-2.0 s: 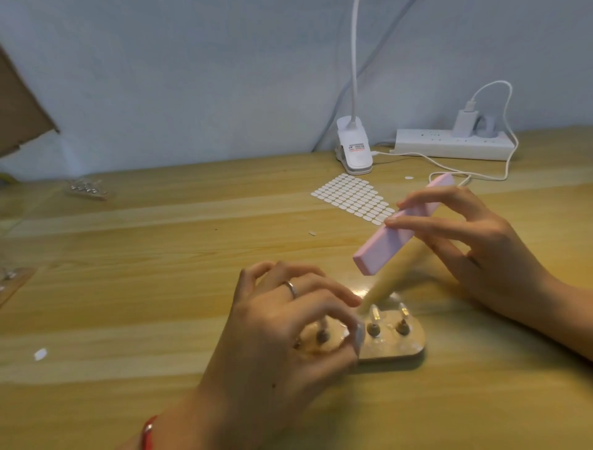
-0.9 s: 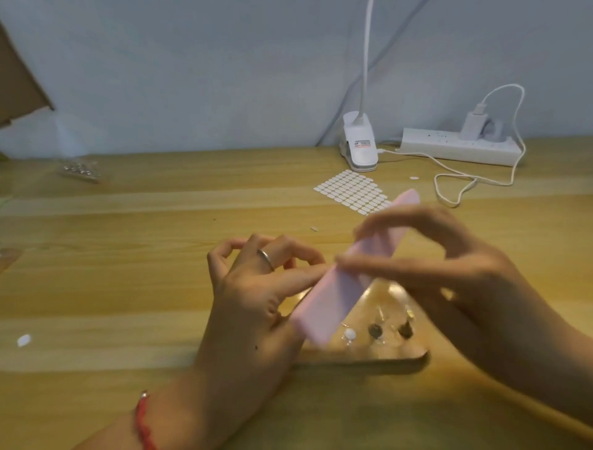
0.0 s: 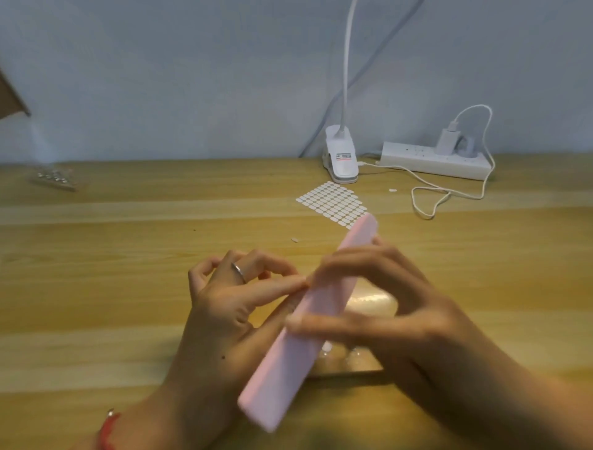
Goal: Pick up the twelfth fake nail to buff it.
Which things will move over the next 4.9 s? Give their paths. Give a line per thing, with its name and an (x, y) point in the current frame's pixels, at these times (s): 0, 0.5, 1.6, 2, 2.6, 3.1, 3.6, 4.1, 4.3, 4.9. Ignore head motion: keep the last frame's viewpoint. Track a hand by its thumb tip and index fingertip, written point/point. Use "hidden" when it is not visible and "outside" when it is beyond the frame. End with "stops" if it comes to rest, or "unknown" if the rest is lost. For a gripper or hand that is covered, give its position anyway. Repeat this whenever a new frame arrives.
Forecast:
pink nail buffer: (309, 320) (418, 186) (409, 229) (411, 232) (403, 214) (380, 247) (380, 187) (331, 223) (318, 252) (340, 191)
fake nail on metal holder: hidden (292, 255) (280, 251) (293, 246) (296, 229) (308, 244) (308, 256) hidden hidden hidden
left hand: (313, 303)/(325, 249) (293, 277)/(306, 258) (276, 265)/(295, 256) (292, 258)/(312, 243) (293, 236)/(311, 231) (316, 258)/(315, 245) (310, 271)/(315, 261) (292, 262)/(311, 260) (303, 272)/(313, 266) (291, 261)/(307, 263)
right hand: (345, 290)/(296, 290) (425, 203)/(419, 152) (408, 225)/(408, 182) (409, 240)/(393, 197) (409, 222)/(406, 170) (382, 261)/(363, 226) (391, 195)/(353, 185) (344, 227)/(307, 225) (328, 246)/(305, 249) (341, 208)/(307, 203)

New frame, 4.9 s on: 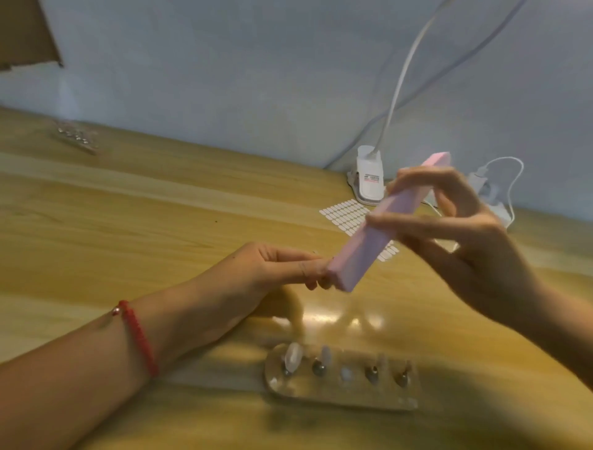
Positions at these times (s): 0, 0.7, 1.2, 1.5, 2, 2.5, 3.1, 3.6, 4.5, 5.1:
pink nail buffer: (391, 218) (391, 228) (345, 272) (351, 261) (359, 246) (360, 248) (346, 256) (379, 249) (437, 252) (436, 233)
fake nail on metal holder: hidden (338, 267) hidden hidden hidden hidden hidden (343, 278) (349, 281) (342, 273)
left hand: (333, 280)/(339, 283) (342, 290)/(348, 278) (328, 285)/(351, 270) (330, 280)/(354, 263) (328, 270)/(350, 258) (328, 263)/(348, 256) (326, 274)/(343, 263) (340, 290)/(351, 277) (351, 300)/(359, 284) (336, 282)/(355, 274)
right hand: (386, 235)/(356, 224) (391, 242)/(371, 217) (365, 267)/(341, 240) (367, 273)/(341, 242) (370, 265)/(346, 232) (363, 267)/(349, 230) (348, 277)/(337, 235) (396, 263)/(369, 230) (423, 266)/(405, 247) (420, 255)/(396, 234)

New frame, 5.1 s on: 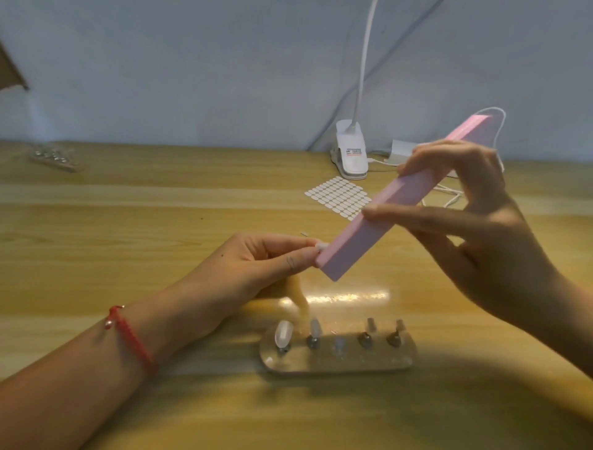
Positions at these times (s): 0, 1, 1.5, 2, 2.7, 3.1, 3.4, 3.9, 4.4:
pink nail buffer: (408, 193) (374, 220) (369, 226) (364, 233) (331, 270) (366, 231) (348, 250) (359, 235) (358, 236)
left hand: (315, 257)/(335, 247) (312, 255)/(334, 250) (313, 255)/(337, 239) (311, 252)/(336, 247) (316, 256)/(340, 253) (319, 258)/(342, 255) (315, 261)/(339, 256) (319, 260)/(348, 256) (317, 258)/(344, 251)
right hand: (396, 217)/(367, 200) (375, 232)/(356, 200) (373, 237)/(354, 206) (371, 241)/(350, 210) (350, 268)/(322, 246) (373, 239)/(352, 208) (360, 251)/(338, 227) (367, 241)/(350, 206) (370, 243)/(352, 208)

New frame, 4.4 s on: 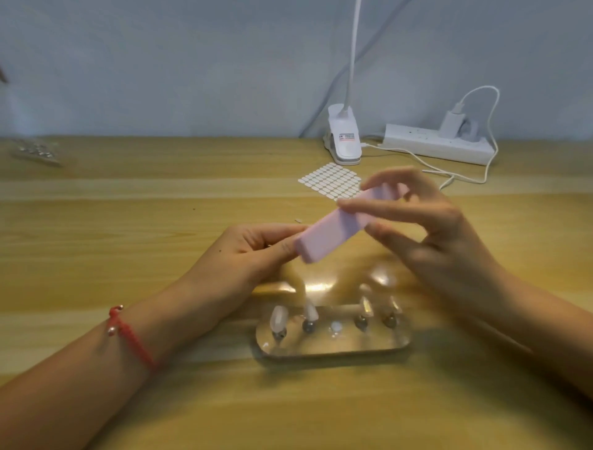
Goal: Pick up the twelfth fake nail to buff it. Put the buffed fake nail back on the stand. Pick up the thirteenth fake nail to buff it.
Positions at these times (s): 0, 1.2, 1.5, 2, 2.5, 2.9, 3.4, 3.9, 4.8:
pink nail buffer: (351, 219) (396, 189) (392, 193) (389, 193) (388, 194) (387, 193) (390, 195) (409, 187) (349, 221)
fake nail on metal holder: hidden (317, 233) (321, 269) (334, 313) (337, 312) (336, 313) (339, 317) stops
fake nail on metal holder: (363, 314) (363, 314) (363, 314) (363, 314) (363, 314) (363, 314) (369, 320) (288, 223) (309, 224)
left hand: (310, 243)/(337, 234) (334, 244)/(332, 233) (351, 283)/(347, 262) (362, 335)/(355, 278) (362, 338)/(353, 286) (361, 340)/(353, 286) (382, 331)/(387, 292) (300, 235)/(249, 210) (299, 224)/(245, 216)
right hand: (363, 226)/(345, 191) (402, 200)/(394, 165) (399, 204)/(394, 169) (398, 204)/(393, 168) (397, 206)/(389, 172) (396, 207)/(388, 172) (396, 207)/(388, 173) (404, 196)/(395, 170) (362, 232)/(351, 195)

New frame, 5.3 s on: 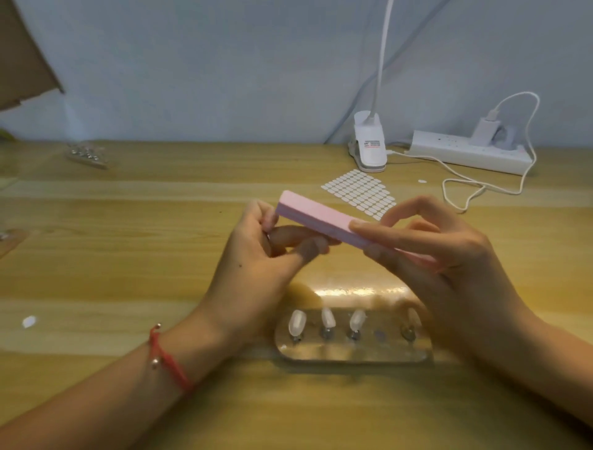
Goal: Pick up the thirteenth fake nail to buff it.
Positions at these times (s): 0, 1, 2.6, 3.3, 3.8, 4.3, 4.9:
pink nail buffer: (361, 234) (377, 228) (384, 160) (355, 137) (358, 151) (360, 164) (338, 197)
left hand: (315, 234)/(270, 217) (309, 235)/(266, 223) (313, 251)/(276, 235) (315, 249)/(277, 234) (313, 244)/(270, 231) stops
right hand: (382, 246)/(366, 207) (384, 245)/(365, 214) (383, 238)/(340, 242) (353, 168)/(319, 179) unknown

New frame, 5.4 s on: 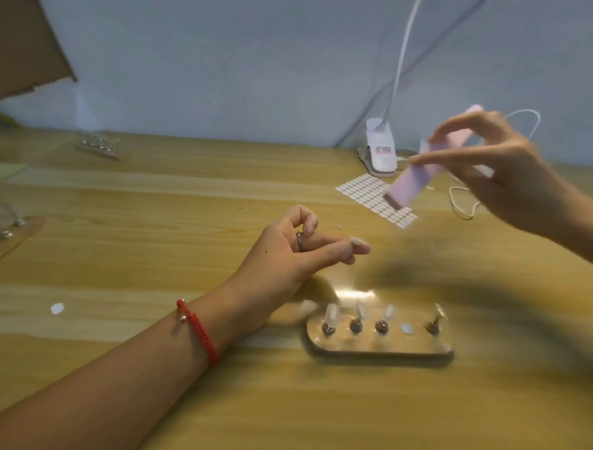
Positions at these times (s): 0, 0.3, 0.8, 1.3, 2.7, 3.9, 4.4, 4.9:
pink nail buffer: (435, 158) (441, 210) (451, 209) (444, 209) (417, 171) (395, 156) (387, 159) (385, 167)
fake nail on metal holder: (357, 242) (354, 239) (367, 254) hidden hidden hidden hidden hidden
left hand: (349, 246)/(308, 230) (349, 252)/(306, 229) (360, 265)/(317, 238) (359, 265)/(313, 238) (345, 252)/(303, 229) (336, 244)/(296, 224) (347, 259)/(298, 227) (340, 248)/(295, 224)
right hand: (442, 162)/(415, 154) (459, 212)/(425, 198) (459, 220)/(426, 205) (447, 222)/(409, 207) (412, 187)/(378, 187) (397, 168)/(359, 173) (389, 168)/(352, 170) (397, 173)/(358, 171)

